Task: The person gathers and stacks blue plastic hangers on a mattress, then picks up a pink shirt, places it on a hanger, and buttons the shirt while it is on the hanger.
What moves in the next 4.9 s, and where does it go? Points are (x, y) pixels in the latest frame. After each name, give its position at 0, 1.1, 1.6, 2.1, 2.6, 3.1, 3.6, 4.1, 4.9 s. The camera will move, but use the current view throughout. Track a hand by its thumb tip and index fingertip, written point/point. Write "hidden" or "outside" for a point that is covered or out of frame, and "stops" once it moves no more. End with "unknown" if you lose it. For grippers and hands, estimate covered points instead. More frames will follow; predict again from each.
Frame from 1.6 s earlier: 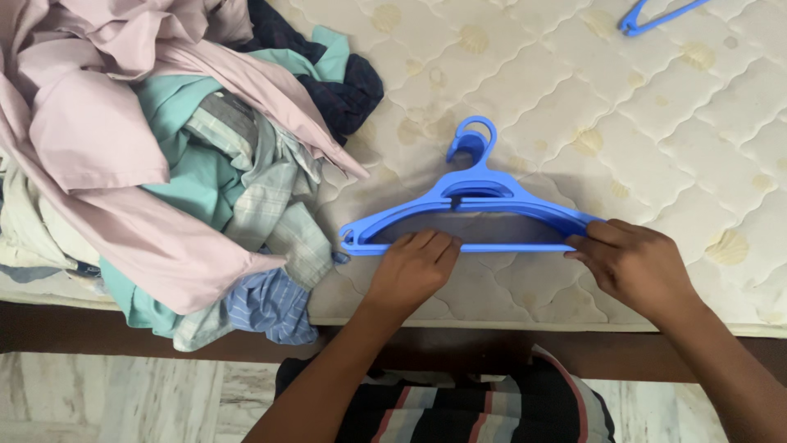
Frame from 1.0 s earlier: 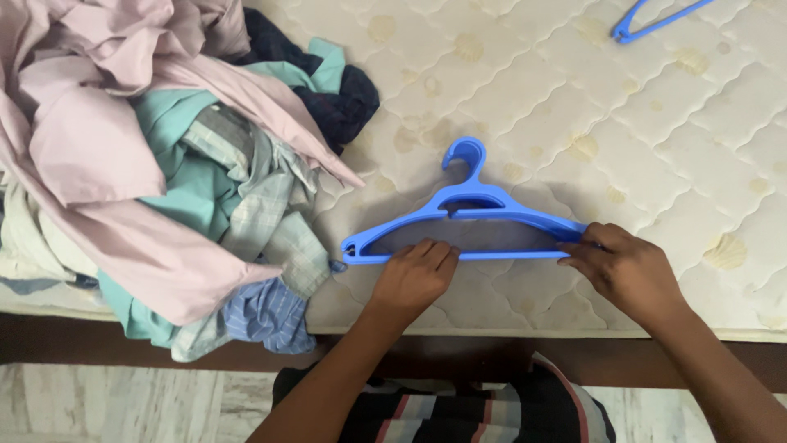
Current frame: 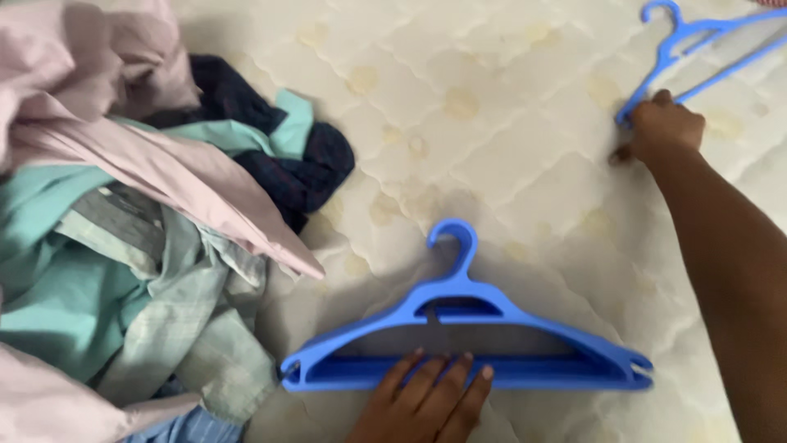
stack of blue hangers: (462, 322) (462, 322) (462, 322) (478, 327) (474, 291) (475, 320) (469, 279) (466, 272) (462, 275)
blue plastic hanger: (703, 49) hidden outside hidden hidden hidden hidden hidden hidden
left hand: (476, 407)/(484, 373) outside outside (294, 396)/(263, 355) (323, 331)/(334, 312) (445, 440)/(441, 392) (425, 353)/(440, 344) (417, 338)/(422, 332) (417, 342)/(420, 337)
right hand: (613, 166)/(635, 127) (369, 396)/(360, 382) (343, 387)/(341, 378) (383, 392)/(394, 371) (668, 336)/(619, 319) outside/(531, 403) (492, 388)/(492, 361) (495, 369)/(490, 353) (490, 359)/(484, 350)

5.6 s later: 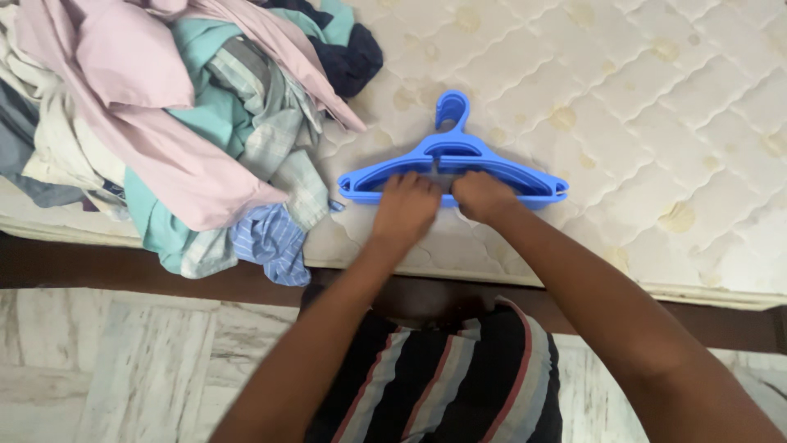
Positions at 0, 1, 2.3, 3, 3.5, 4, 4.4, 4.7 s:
stack of blue hangers: (451, 158) (461, 157) (719, 173) (736, 172) (729, 170) (725, 165) (724, 145) (724, 145)
pink shirt: (135, 84) (135, 84) (135, 84) (135, 84) (135, 84) (135, 84) (135, 84) (78, 79)
left hand: (429, 205)/(434, 197) (356, 162)/(369, 172) (635, 141)/(614, 152) (636, 136)/(623, 153) (632, 134)/(627, 148) (639, 124)/(623, 136) (425, 147)/(415, 112) (141, 97)/(103, 33)
right hand: (469, 205)/(463, 202) (475, 206)/(466, 200) (701, 229)/(696, 211) (719, 218)/(741, 199) outside outside (718, 256)/(720, 236) (435, 208)/(438, 193)

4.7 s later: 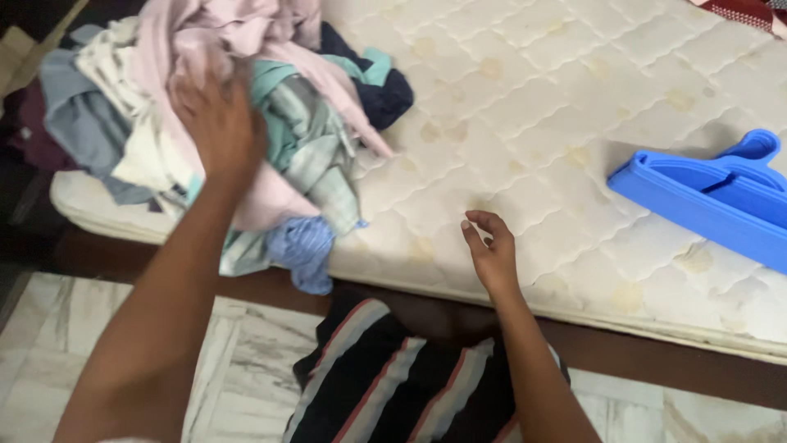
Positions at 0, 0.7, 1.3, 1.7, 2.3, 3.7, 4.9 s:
pink shirt: (221, 92) (289, 89) (458, 292) (523, 274) (489, 193) (494, 210) (456, 201)
pile of mixed clothes: (252, 141) (252, 141) (252, 141) (252, 141) (224, 115) (162, 173) (162, 173)
left hand: (250, 111)/(240, 65) (332, 175)/(317, 135) (371, 361)/(372, 323) (421, 301)/(429, 260) (316, 169)/(324, 140) (515, 240)/(498, 158) (397, 140)/(412, 132)
right hand: (463, 221)/(467, 211) (431, 175)/(393, 177) (521, 247)/(474, 224) (597, 223)/(551, 213) (471, 201)/(518, 136) (578, 106)/(558, 116) (550, 187)/(551, 171)

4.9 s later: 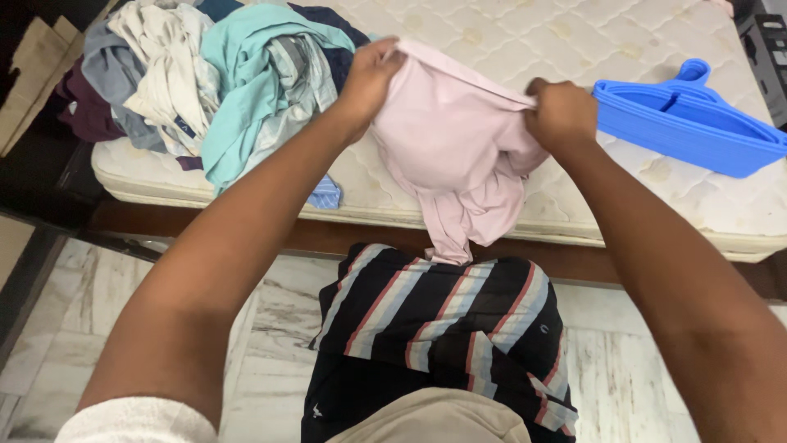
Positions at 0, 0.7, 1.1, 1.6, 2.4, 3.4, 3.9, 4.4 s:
pink shirt: (455, 141) (419, 169) (422, 192) (460, 203) (480, 132) (441, 147) (432, 162) (469, 137)
left hand: (402, 56)/(413, 54) (264, 100)/(248, 89) (436, 117)/(443, 112) (455, 190)/(475, 184) outside/(467, 16) outside (509, 40)/(529, 33) (472, 87)/(449, 58)
right hand: (531, 107)/(531, 96) (504, 88)/(498, 101) (456, 122)/(467, 107) (532, 98)/(511, 69) outside/(583, 3) (536, 79)/(514, 62) (492, 57)/outside outside

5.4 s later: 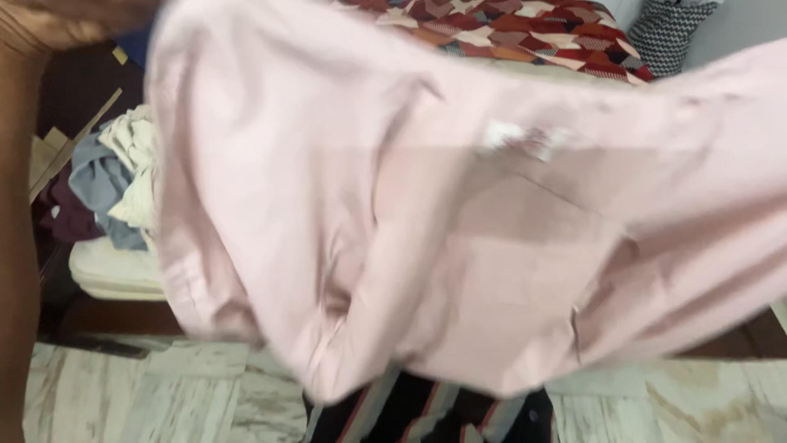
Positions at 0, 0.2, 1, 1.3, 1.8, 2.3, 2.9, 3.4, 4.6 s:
pink shirt: (430, 221) (536, 290) (456, 295) (432, 305) (436, 288) (443, 244) (414, 294) (422, 316) (429, 310)
left hand: (305, 65)/(310, 38) (325, 72)/(335, 52) (489, 213)/(493, 192) (468, 210)/(477, 194) (368, 207)/(368, 214) (306, 134)/(311, 143) (391, 232)/(391, 196) (390, 278)/(382, 231) (396, 268)/(386, 222)
right hand: (714, 101)/(704, 109) (667, 110)/(656, 117) (524, 189)/(527, 145) (506, 208)/(505, 192) (587, 205)/(590, 213) (627, 141)/(620, 138) (462, 248)/(466, 207) (452, 284)/(466, 243) (458, 277)/(470, 235)

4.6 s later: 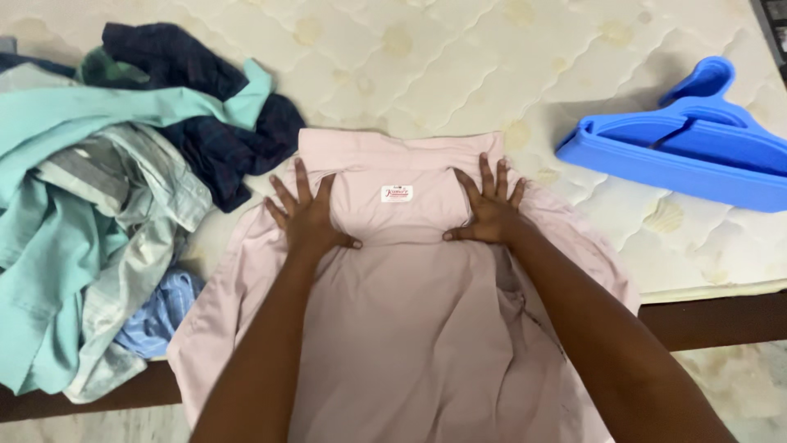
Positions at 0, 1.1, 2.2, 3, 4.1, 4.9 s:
blue plastic hanger: hidden (694, 122) (366, 163) (358, 189) (385, 183) (372, 167)
left hand: (357, 246)/(330, 174) (396, 202)/(397, 191) (280, 179)/(292, 170) (239, 202)/(280, 192) (314, 196)/(302, 192) (308, 182)/(297, 164)
right hand: (446, 240)/(458, 168) (674, 169)/(683, 166) (399, 168)/(392, 161) (476, 139)/(487, 126) (414, 234)/(413, 218) (401, 205)/(403, 195)

